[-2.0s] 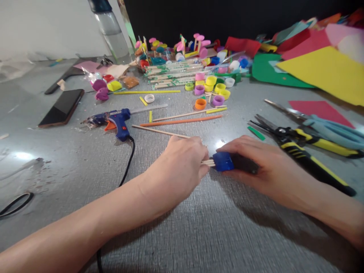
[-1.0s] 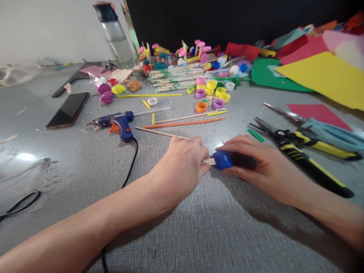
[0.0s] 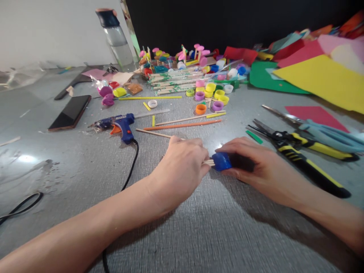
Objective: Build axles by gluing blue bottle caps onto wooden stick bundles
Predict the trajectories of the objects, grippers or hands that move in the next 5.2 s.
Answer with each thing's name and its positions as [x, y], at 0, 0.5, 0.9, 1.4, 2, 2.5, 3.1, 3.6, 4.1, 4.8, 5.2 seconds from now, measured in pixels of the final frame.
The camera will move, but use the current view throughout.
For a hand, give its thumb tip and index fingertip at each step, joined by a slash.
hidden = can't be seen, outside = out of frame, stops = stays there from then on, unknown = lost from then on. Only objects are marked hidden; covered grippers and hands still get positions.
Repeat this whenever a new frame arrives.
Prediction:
wooden stick bundle with blue cap end: [207, 162] [204, 162] [192, 162] [191, 163] [192, 163] [192, 162] [192, 163] [192, 163] [192, 163] [196, 163] [196, 163]
left hand: [208, 164]/[203, 169] [210, 173]/[201, 161] [171, 176]/[169, 161] [177, 168]/[169, 172] [178, 168]/[170, 173] [179, 167]/[172, 172] [179, 167]/[172, 172] [178, 167]/[172, 172] [177, 167]/[174, 170] [181, 170]/[177, 174] [180, 170]/[176, 174]

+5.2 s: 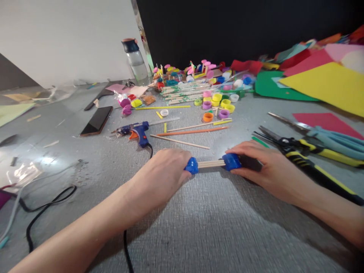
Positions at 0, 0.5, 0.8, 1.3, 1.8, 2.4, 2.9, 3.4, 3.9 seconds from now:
left hand: [190, 171]/[186, 174] [191, 171]/[187, 174] [190, 173]/[185, 173] [187, 175]/[186, 162] [189, 170]/[184, 170] stops

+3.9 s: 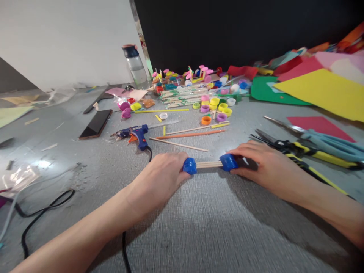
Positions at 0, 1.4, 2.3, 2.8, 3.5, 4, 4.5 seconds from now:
left hand: [192, 171]/[184, 173] [190, 171]/[184, 171] [190, 170]/[185, 171] [188, 172]/[184, 169] [213, 182]/[201, 181] [235, 268]/[207, 232] [183, 178]/[180, 149]
right hand: [230, 166]/[227, 159] [230, 163]/[224, 156] [230, 164]/[225, 158] [229, 163]/[223, 151] [250, 162]/[240, 157] [226, 228]/[234, 234] [237, 171]/[229, 147]

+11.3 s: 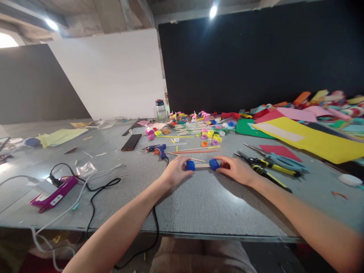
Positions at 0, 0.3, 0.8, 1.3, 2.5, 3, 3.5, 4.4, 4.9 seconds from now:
wooden stick bundle with blue cap end: [198, 165] [198, 166] [198, 166] [197, 166] [195, 161] [195, 160] [199, 157] [199, 156] [198, 154]
left hand: [193, 173]/[193, 161] [192, 172]/[193, 162] [191, 172]/[194, 163] [191, 171]/[193, 163] [188, 168]/[188, 161] [189, 167]/[188, 159] [195, 165]/[191, 155] [198, 167]/[188, 161] [199, 171]/[190, 155]
right hand: [216, 169]/[213, 162] [217, 168]/[213, 163] [216, 168]/[213, 164] [215, 168]/[213, 164] [218, 162]/[220, 157] [218, 165]/[217, 160] [213, 165]/[211, 165] [202, 168]/[200, 164] [192, 164]/[192, 159]

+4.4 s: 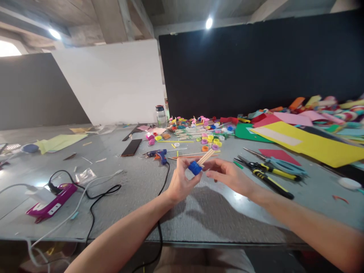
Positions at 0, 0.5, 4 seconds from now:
wooden stick bundle with blue cap end: [201, 162] [200, 159] [198, 179]
scissors with light blue handles: [271, 161] [271, 161] [227, 178]
left hand: [201, 173]/[190, 167] [202, 177]/[192, 160] [203, 176]/[203, 176]
right hand: [205, 174]/[203, 169] [195, 169]/[194, 165] [243, 196]/[235, 174]

